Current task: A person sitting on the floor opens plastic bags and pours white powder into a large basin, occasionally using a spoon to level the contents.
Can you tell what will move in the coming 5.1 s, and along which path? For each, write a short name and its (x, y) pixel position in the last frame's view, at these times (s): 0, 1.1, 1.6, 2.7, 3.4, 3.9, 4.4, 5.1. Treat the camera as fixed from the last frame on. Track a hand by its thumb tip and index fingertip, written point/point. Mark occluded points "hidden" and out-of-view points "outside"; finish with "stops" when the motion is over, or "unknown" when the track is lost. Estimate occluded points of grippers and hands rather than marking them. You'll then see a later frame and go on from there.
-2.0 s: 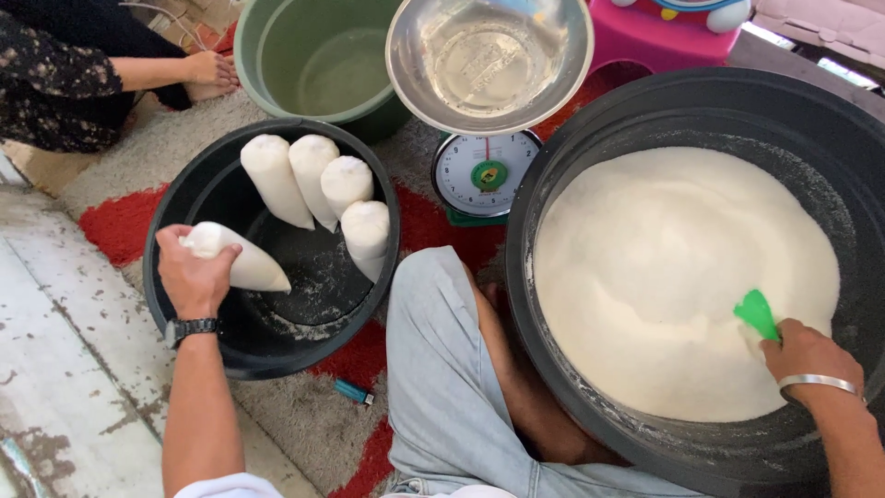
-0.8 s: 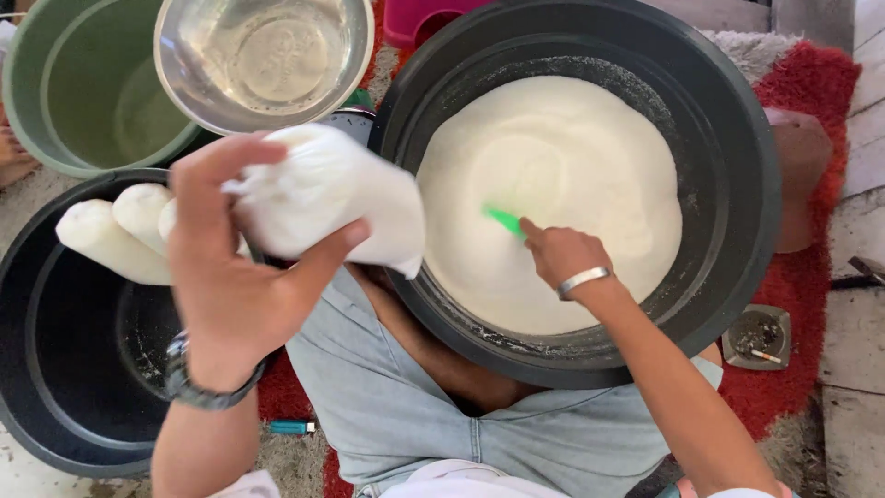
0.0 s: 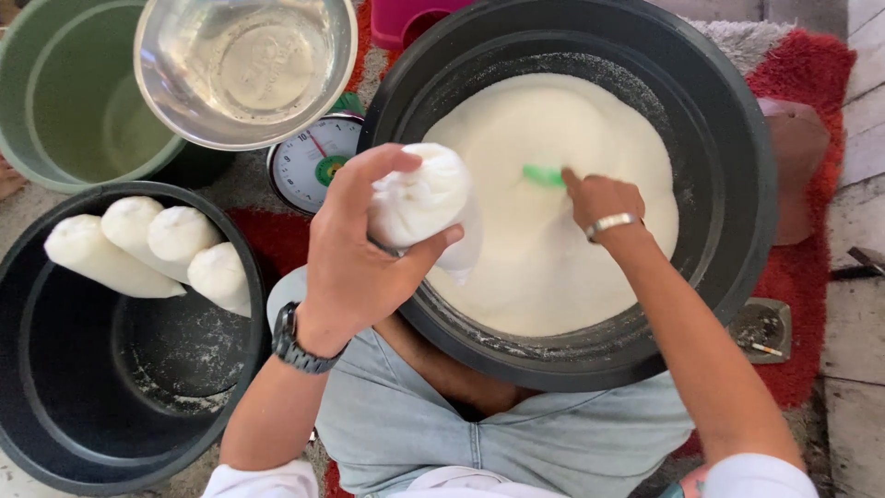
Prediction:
plastic bag of white powder: (426, 205) (526, 158) (522, 169) (518, 179) stops
green plastic spoon: (549, 176) (637, 252) stops
left hand: (447, 231)/(405, 163) (545, 172)/(519, 114) (505, 140)/(516, 132) (519, 161)/(528, 153) (525, 163)/(532, 152) (524, 150)/(528, 146) stops
right hand: (579, 193)/(569, 176) (502, 196)/(550, 114) (507, 197)/(532, 134) (534, 162)/(535, 155) (543, 163)/(544, 159) (545, 160)/(546, 160) (546, 159)/(547, 159) (539, 157)/(540, 152)

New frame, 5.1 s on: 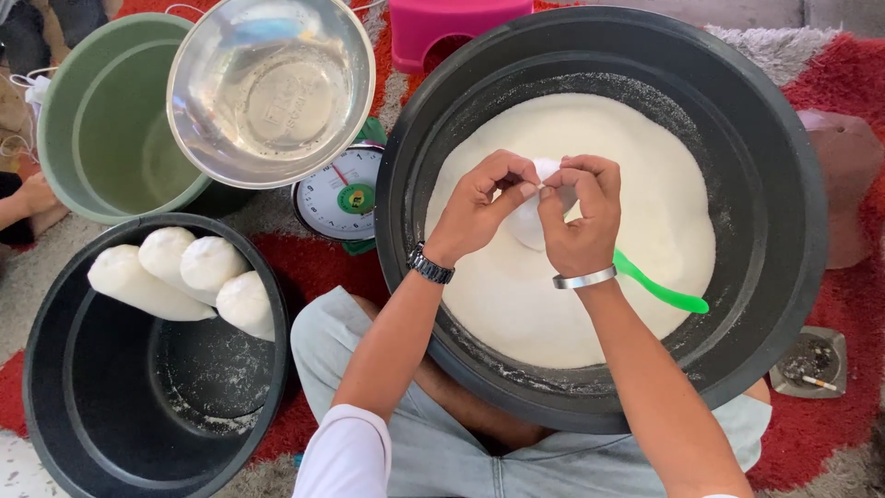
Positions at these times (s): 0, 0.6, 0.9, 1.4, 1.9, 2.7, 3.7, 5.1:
plastic bag of white powder: (532, 210) (531, 209) (534, 206) (534, 204) (535, 206) (538, 207) (549, 218) (550, 216)
left hand: (532, 185)/(538, 179) (534, 184)/(538, 176) (532, 183)/(537, 176) (522, 175)/(537, 151) (530, 183)/(558, 167) (533, 181)/(547, 174) (552, 186)/(552, 180) (538, 188)/(548, 178)
right hand: (548, 187)/(548, 182) (542, 187)/(547, 180) (547, 185)/(552, 181) (557, 179)/(560, 176) (550, 192)/(556, 192) (547, 195)/(558, 196) (583, 184)/(583, 180) (607, 179)/(605, 160)

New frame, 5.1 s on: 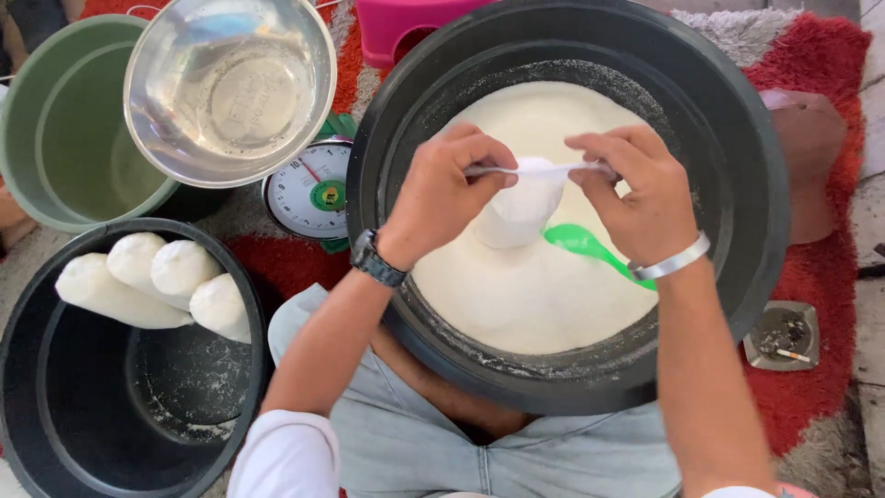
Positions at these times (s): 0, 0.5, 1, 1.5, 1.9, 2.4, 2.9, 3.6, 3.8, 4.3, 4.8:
plastic bag of white powder: (520, 205) (517, 216) (527, 226) (580, 220) (603, 207) (583, 192) (660, 174) (655, 171) (655, 169) (660, 165) (662, 157)
left hand: (506, 177)/(515, 166) (500, 177)/(516, 167) (523, 196)/(540, 133) (632, 145)/(628, 135) (704, 138)/(684, 127) (564, 79)/(547, 87) (496, 137)/(496, 131) (505, 152)/(504, 143) (500, 149)/(500, 143) (495, 144)/(497, 135) (491, 145)/(495, 134)
right hand: (575, 165)/(570, 146) (555, 183)/(554, 169) (553, 166)/(541, 149) (696, 189)/(741, 149) (599, 255)/(594, 252) (652, 234)/(628, 193) (717, 170)/(752, 139) (764, 117)/(775, 129) (786, 116)/(784, 129) (806, 109)/(813, 108) (823, 93)/(824, 96)

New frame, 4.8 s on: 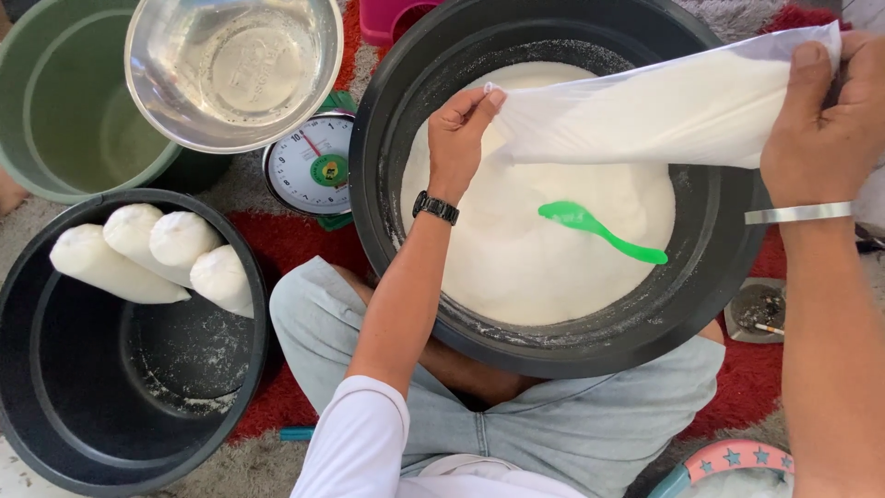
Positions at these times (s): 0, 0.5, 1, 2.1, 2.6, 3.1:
plastic bag of white powder: (664, 111) (671, 104) (674, 101) (673, 98) (669, 92) (656, 88)
left hand: (497, 101)/(500, 91) (495, 100)/(499, 93) (496, 102)/(502, 95) (504, 111)/(506, 107) (503, 113)/(502, 107) (502, 118)/(504, 116)
right hand: (816, 43)/(816, 47) (835, 31)/(829, 31) (831, 20)/(826, 30) (849, 2)/(833, 7) outside outside/(806, 33)

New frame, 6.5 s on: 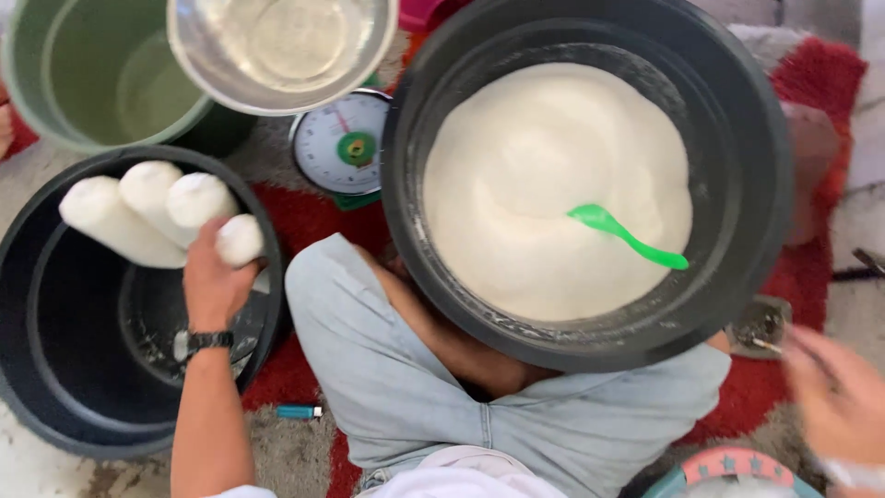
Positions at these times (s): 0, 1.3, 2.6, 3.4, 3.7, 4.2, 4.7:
green plastic spoon: (624, 234) (566, 191) (665, 223) stops
plastic bag of white powder: (242, 246) (356, 243) (572, 160) (587, 162) (577, 164) (575, 166) (568, 167)
left hand: (260, 265)/(227, 223) (338, 308)/(271, 211) (564, 187)/(569, 118) (578, 145)/(579, 145) (575, 138)/(579, 139) (561, 148)/(581, 135) (559, 139)/(563, 134)
right hand: (792, 362)/(796, 335) (599, 201)/(582, 188) (547, 193)/(579, 113) (539, 197)/(595, 119) (541, 197)/(580, 130) stops

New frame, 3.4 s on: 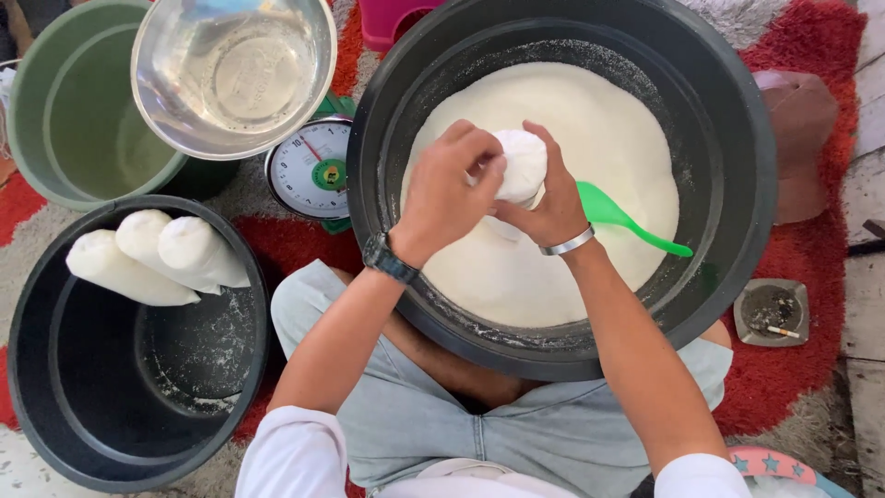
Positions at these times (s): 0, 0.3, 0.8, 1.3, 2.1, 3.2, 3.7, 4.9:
plastic bag of white powder: (516, 174) (503, 178) (502, 180) (498, 181) (495, 183) (486, 195) stops
left hand: (501, 160)/(503, 159) (490, 155)/(497, 154) (479, 165)/(499, 150) (480, 156)/(484, 150) (474, 170)/(477, 161) (483, 159)/(488, 156) (488, 161)/(490, 153) (492, 160)/(496, 149)
right hand: (479, 213)/(526, 126) (482, 212)/(513, 138) (482, 212)/(514, 142) (487, 210)/(516, 144) (486, 213)/(515, 148) (504, 164)/(502, 163) (511, 162)/(506, 162) (520, 163)/(514, 159)

